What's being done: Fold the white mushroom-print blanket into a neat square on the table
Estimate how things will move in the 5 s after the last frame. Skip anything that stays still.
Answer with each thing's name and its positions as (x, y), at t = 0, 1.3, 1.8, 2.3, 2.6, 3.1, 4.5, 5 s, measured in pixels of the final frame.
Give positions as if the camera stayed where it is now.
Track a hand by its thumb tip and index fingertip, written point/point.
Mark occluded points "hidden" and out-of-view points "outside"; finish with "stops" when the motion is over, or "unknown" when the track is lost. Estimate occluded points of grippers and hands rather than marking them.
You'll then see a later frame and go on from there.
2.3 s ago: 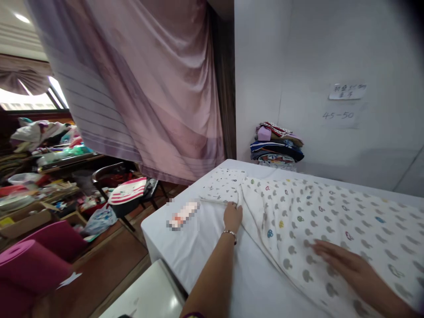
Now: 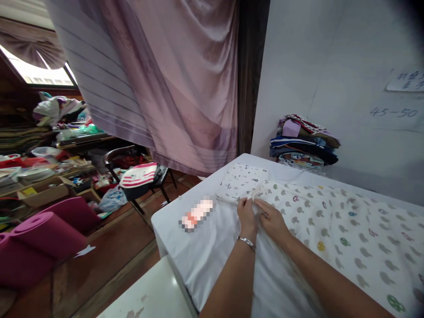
white mushroom-print blanket: (351, 243) (386, 270) (337, 246) (418, 270) outside outside (310, 214) (287, 216)
left hand: (251, 199)/(251, 201) (338, 300)/(341, 290) (334, 295)/(343, 290) (308, 243)/(313, 245) (294, 237)/(290, 239) (274, 225)/(265, 226) (228, 202)/(226, 204) (226, 207)/(226, 207)
right hand: (262, 215)/(252, 202) (306, 183)/(302, 184) (287, 179)/(288, 178) outside/(415, 194) outside outside/(420, 243) (297, 132)/(294, 131) (267, 167)/(265, 164)

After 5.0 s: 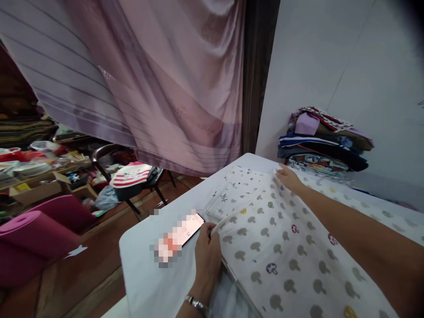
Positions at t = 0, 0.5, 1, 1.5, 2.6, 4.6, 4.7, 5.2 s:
white mushroom-print blanket: (305, 252) (313, 259) (308, 253) (306, 250) outside hidden hidden hidden
left hand: (217, 232)/(218, 231) (216, 235)/(218, 232) (213, 237)/(216, 230) (216, 240)/(219, 231) (215, 235)/(216, 231) (305, 235)/(308, 229) (385, 259)/(383, 250) unknown
right hand: (276, 173)/(274, 168) (264, 188)/(262, 190) (262, 188)/(257, 183) (269, 180)/(270, 177) outside/(219, 281) unknown

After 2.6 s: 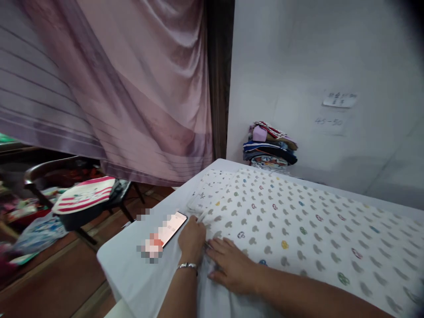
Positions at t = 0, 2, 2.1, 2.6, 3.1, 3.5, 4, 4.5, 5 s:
white mushroom-print blanket: (308, 230) (393, 277) outside outside outside outside outside outside outside
left hand: (197, 225)/(198, 222) (252, 199)/(255, 197) (283, 199)/(286, 197) unknown
right hand: (209, 280)/(204, 252) outside outside unknown

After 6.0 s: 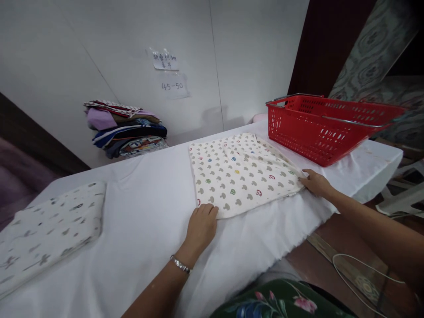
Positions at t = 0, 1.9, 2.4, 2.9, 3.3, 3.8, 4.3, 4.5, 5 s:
white mushroom-print blanket: (240, 171) (235, 162) (221, 121) (204, 130) (206, 165) (211, 176) (211, 177) (212, 176) (211, 173)
left hand: (210, 217)/(216, 214) (176, 204)/(176, 186) (150, 91)/(156, 91) (132, 140)/(140, 139) (153, 221)/(161, 218) (157, 242)/(167, 236) (168, 239)/(175, 228) (193, 224)/(198, 221) (198, 213)/(200, 216)

